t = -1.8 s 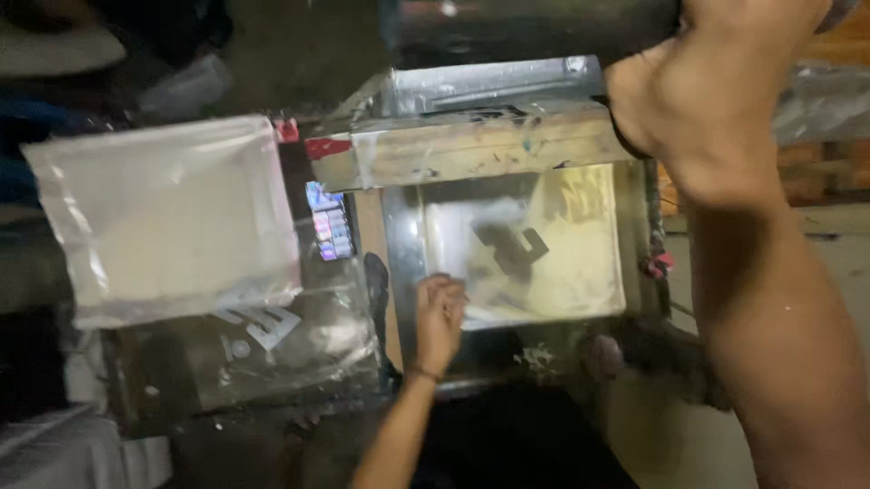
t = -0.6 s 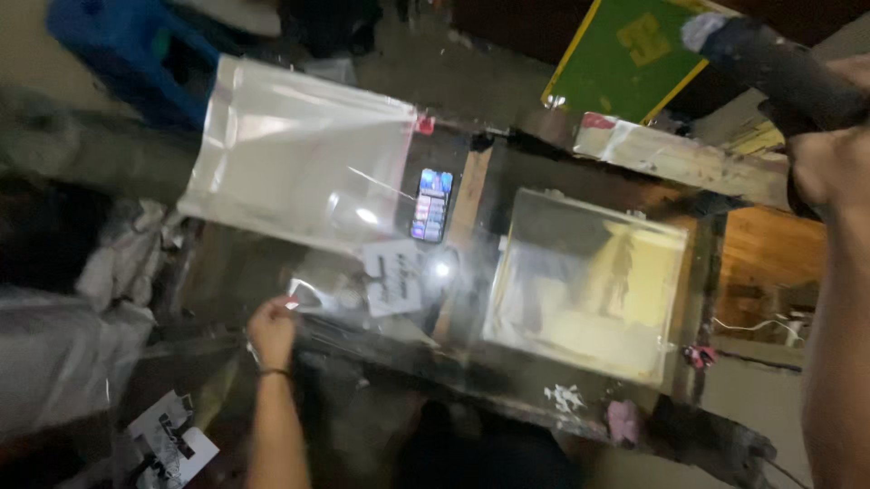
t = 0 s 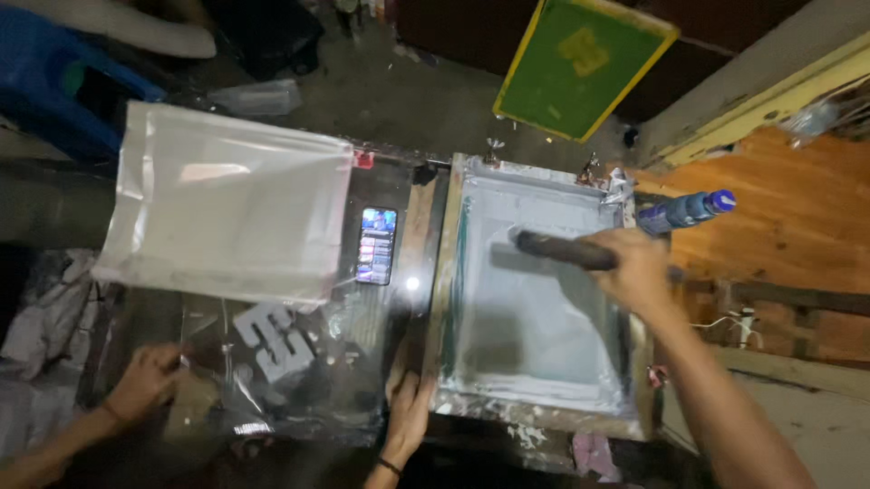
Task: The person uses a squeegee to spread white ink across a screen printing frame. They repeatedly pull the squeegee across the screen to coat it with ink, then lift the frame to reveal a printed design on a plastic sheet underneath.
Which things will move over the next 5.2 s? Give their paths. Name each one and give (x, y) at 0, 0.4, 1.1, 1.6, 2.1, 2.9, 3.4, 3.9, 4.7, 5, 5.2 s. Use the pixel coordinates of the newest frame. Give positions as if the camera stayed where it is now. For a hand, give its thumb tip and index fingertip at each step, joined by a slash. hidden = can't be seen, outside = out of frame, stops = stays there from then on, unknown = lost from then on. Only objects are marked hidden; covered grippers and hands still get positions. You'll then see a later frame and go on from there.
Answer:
black squeegee: (595, 255) (548, 234) (532, 353) (544, 291) (623, 306) (662, 234) (690, 184) (619, 263) (528, 366) (532, 371) (538, 309)
wooden screen printing frame: (544, 292) (534, 286) (528, 281) (537, 282) (565, 269) (584, 248) (596, 235) (549, 288) (525, 287) (524, 282) (531, 279)
clear plastic sheet with logo: (520, 411) (520, 411) (520, 411) (520, 411) (520, 411) (505, 317) (296, 326) (277, 327) stops
left hand: (430, 378)/(422, 401) (426, 373)/(421, 393) (427, 371)/(422, 369) (426, 380)/(426, 369) (472, 377)/(463, 326) (378, 366)/(390, 339) (192, 389)/(197, 380) (426, 368)/(434, 358) (420, 362)/(424, 369) (421, 358)/(423, 368) (422, 374)/(421, 386)
right hand: (591, 267)/(584, 250) (534, 249)/(537, 243) (542, 366)/(533, 364) (535, 311)/(535, 296) (615, 295)/(645, 278) unknown

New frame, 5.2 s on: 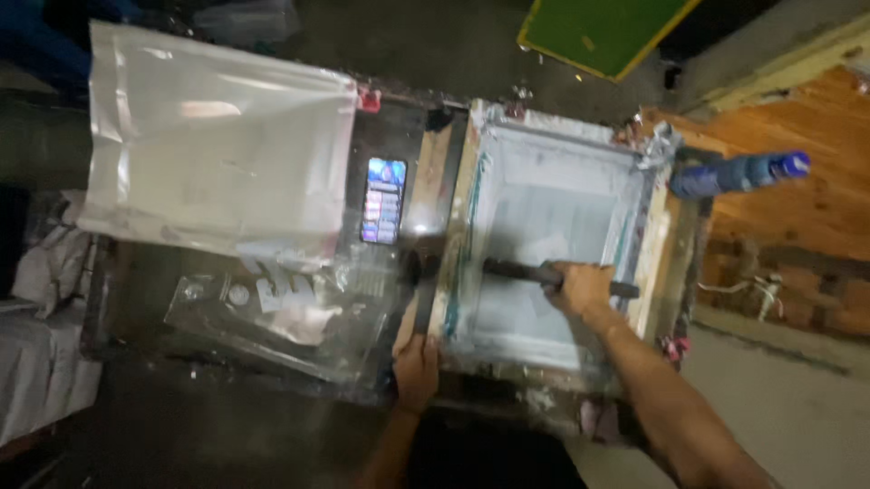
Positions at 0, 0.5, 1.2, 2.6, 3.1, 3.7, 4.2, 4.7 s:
black squeegee: (560, 278) (559, 303) (800, 189) hidden (806, 122) (622, 203) (561, 145) (539, 314)
wooden screen printing frame: (555, 247) (561, 250) (702, 230) hidden (669, 193) (549, 253) (546, 249) (549, 243)
clear plastic sheet with logo: hidden hidden (554, 304) (296, 161) (251, 230) (258, 255) hidden hidden
left hand: (433, 343)/(432, 353) (423, 340)/(418, 328) (482, 331)/(477, 330) (207, 248)/(183, 219) (152, 312)/(123, 292) (434, 334)/(438, 345) (432, 337)/(432, 352) (434, 329)/(435, 343)
right hand: (550, 297)/(548, 280) (553, 316)/(548, 291) (811, 212)/(834, 146) unknown

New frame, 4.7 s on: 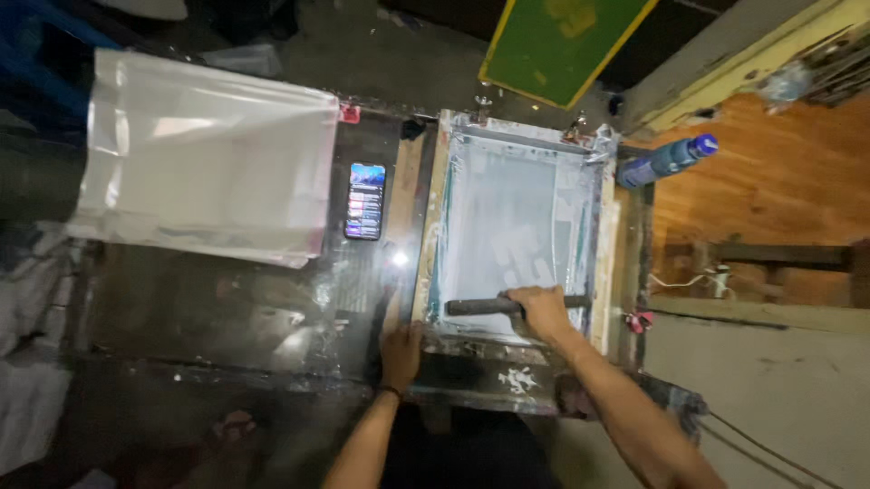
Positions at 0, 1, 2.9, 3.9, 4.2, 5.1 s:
black squeegee: (517, 304) (534, 282) (665, 176) (516, 322) (528, 291) (568, 304)
wooden screen printing frame: (519, 238) (523, 241) (553, 205) (508, 237) (517, 232) (543, 234)
left hand: (420, 324)/(421, 341) (409, 333)/(411, 352) (416, 303)/(417, 276) (421, 319)/(417, 326) (427, 326)/(418, 328) (426, 320)/(431, 306)
right hand: (521, 316)/(507, 306) (535, 308)/(523, 278) (685, 198)/(678, 160) (515, 336)/(513, 317) (532, 306)/(528, 294) (582, 322)/(578, 289)

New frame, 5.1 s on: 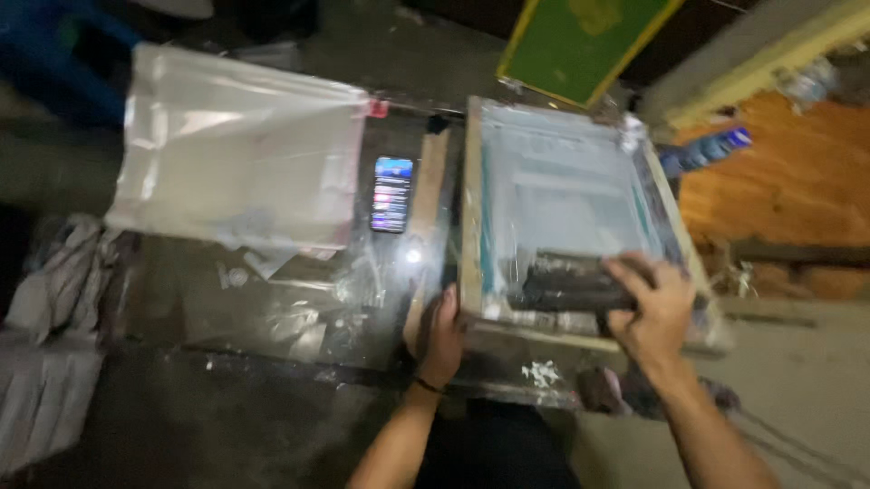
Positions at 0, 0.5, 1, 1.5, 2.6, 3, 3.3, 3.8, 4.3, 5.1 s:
black squeegee: (598, 285) (754, 41) outside (755, 6) (735, 71) (654, 194) (572, 184) (546, 291) (553, 254) (644, 256)
wooden screen printing frame: (571, 217) (680, 116) (733, 85) (659, 76) (660, 147) (586, 218) (547, 237) (546, 224) (545, 221) (604, 204)
clear plastic sheet with logo: hidden (566, 251) (540, 257) (513, 244) (309, 275) (327, 250) (327, 250) hidden hidden hidden
left hand: (450, 305)/(453, 292) (493, 296)/(489, 296) (436, 313)/(441, 307) (414, 294)/(416, 292) (230, 319)/(221, 298) (446, 307)/(444, 291) (443, 305)/(444, 332) (441, 305)/(443, 323) (443, 306)/(435, 332) (483, 301)/(487, 283)
right hand: (613, 302)/(607, 270) (781, 80)/(782, 15) (780, 21)/outside (737, 32)/outside (755, 123)/(758, 68) (667, 219)/(650, 174) (568, 194)/(562, 184) (550, 297)/(537, 286) (551, 272)/(547, 252) (649, 255)/(660, 220)

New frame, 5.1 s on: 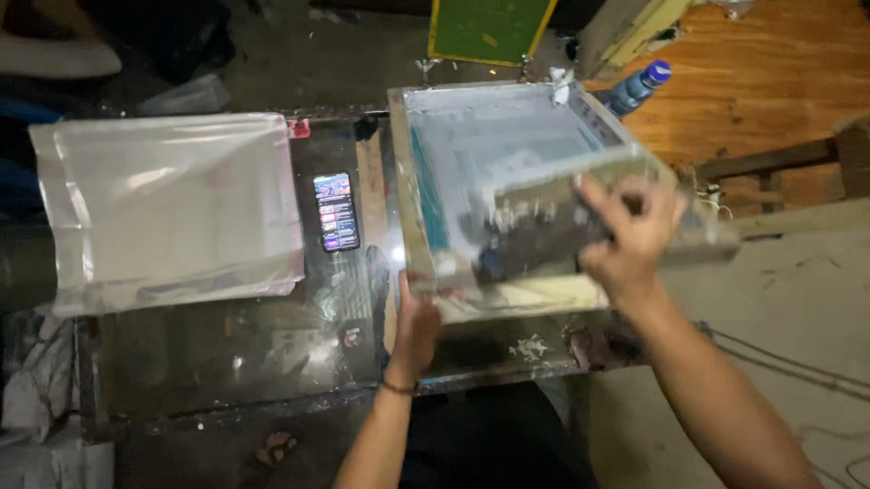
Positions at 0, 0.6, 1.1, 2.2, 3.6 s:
black squeegee: (578, 228) outside hidden outside outside
wooden screen printing frame: (530, 183) (572, 41) hidden (583, 91) (564, 82)
clear plastic sheet with logo: (523, 296) (541, 177) (500, 236) (227, 336) (284, 307)
left hand: (441, 306)/(443, 286) (478, 284)/(477, 281) (460, 283)/(462, 288) (157, 400)/(135, 389) (513, 257)/(506, 227)
right hand: (582, 226)/(585, 188) outside unknown

